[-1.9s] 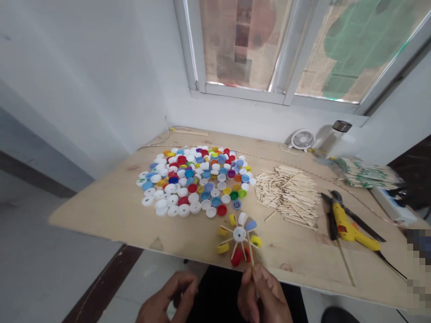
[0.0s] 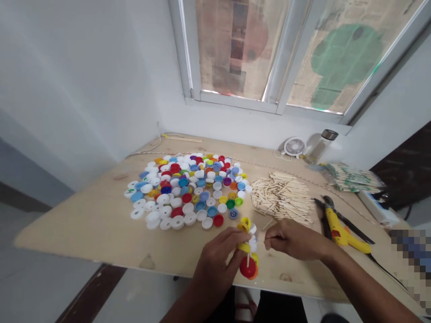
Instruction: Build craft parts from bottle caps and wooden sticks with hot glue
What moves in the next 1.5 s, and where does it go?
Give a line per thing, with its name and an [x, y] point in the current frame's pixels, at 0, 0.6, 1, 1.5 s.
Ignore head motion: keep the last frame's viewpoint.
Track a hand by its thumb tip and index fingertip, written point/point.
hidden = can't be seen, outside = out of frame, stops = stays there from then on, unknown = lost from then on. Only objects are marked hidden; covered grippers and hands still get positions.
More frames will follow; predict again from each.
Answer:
bottle cap wheel with stick spokes: [249, 247] [251, 252] [250, 257] [255, 261]
single wooden axle stick: [261, 241] [264, 252] [261, 257] [264, 259]
left hand: [238, 248]/[253, 242] [234, 251]/[240, 240] [244, 257]/[247, 241] [247, 261]/[250, 248]
right hand: [271, 243]/[272, 257] [269, 251]/[265, 266] [265, 258]/[261, 272] [263, 260]/[262, 275]

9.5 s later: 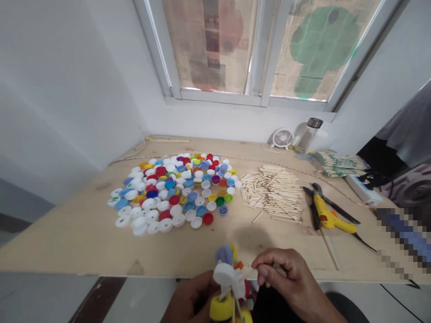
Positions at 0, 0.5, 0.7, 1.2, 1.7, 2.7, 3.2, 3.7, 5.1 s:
bottle cap wheel with stick spokes: [230, 284] [231, 273] [235, 272] [242, 256] [254, 207] [246, 179] [248, 176] [246, 172] [236, 175]
single wooden axle stick: [248, 273] [244, 267] [238, 262] [229, 251] [244, 202] [241, 178] [243, 176] [247, 172] hidden
right hand: [256, 265]/[250, 276] [248, 271]/[242, 278] [247, 275]/[240, 279] [251, 255]/[246, 265] [262, 208]/[259, 214] [253, 181]/[252, 185] [256, 176]/[255, 182] [255, 172]/[256, 175] [283, 186]/[280, 188]

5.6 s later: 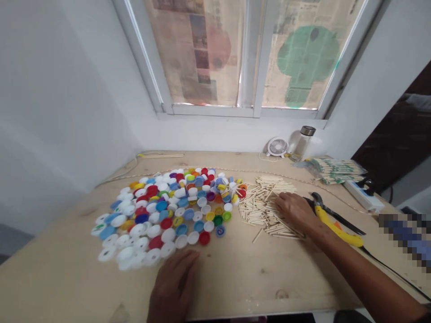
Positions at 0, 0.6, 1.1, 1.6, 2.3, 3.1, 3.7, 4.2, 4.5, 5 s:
pair of wooden sticks: hidden [271, 207] [264, 246] [254, 251] [244, 253] [238, 259] [166, 272] [246, 286] [246, 283] [244, 264]
left hand: [193, 269]/[197, 257] [200, 275]/[205, 261] [244, 260]/[249, 254] [249, 263]/[251, 252] [230, 272]/[238, 268] [241, 254]/[243, 254] [165, 264]/[167, 260] [254, 274]/[260, 276] [252, 273]/[260, 274] [239, 272]/[242, 254]
right hand: [278, 205]/[278, 210] [276, 214]/[277, 220] [264, 241]/[265, 246] [259, 244]/[257, 246] [274, 228]/[268, 222] [250, 268]/[245, 278] [294, 243]/[291, 223] [251, 291]/[243, 280] [249, 288]/[242, 280] [255, 279]/[247, 275]

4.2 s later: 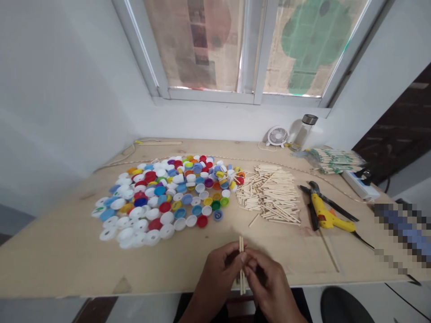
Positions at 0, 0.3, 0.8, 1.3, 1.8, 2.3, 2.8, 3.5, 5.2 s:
pair of wooden sticks: [242, 265] [242, 262] [241, 246] [241, 241] [242, 241] [243, 241] [242, 240] [242, 239] [293, 261]
left hand: [249, 254]/[255, 256] [248, 253]/[255, 254] [236, 252]/[239, 236] [231, 250]/[238, 242] [232, 253]/[239, 247] [232, 252]/[239, 246] [233, 250]/[239, 244] [233, 251]/[240, 243] outside
right hand: [246, 270]/[239, 259] [244, 266]/[238, 260] [251, 259]/[243, 255] [254, 253]/[248, 252] [256, 252]/[252, 254] [256, 251]/[252, 251] [249, 245]/[251, 252] [250, 242]/[251, 251] [302, 256]/[300, 261]

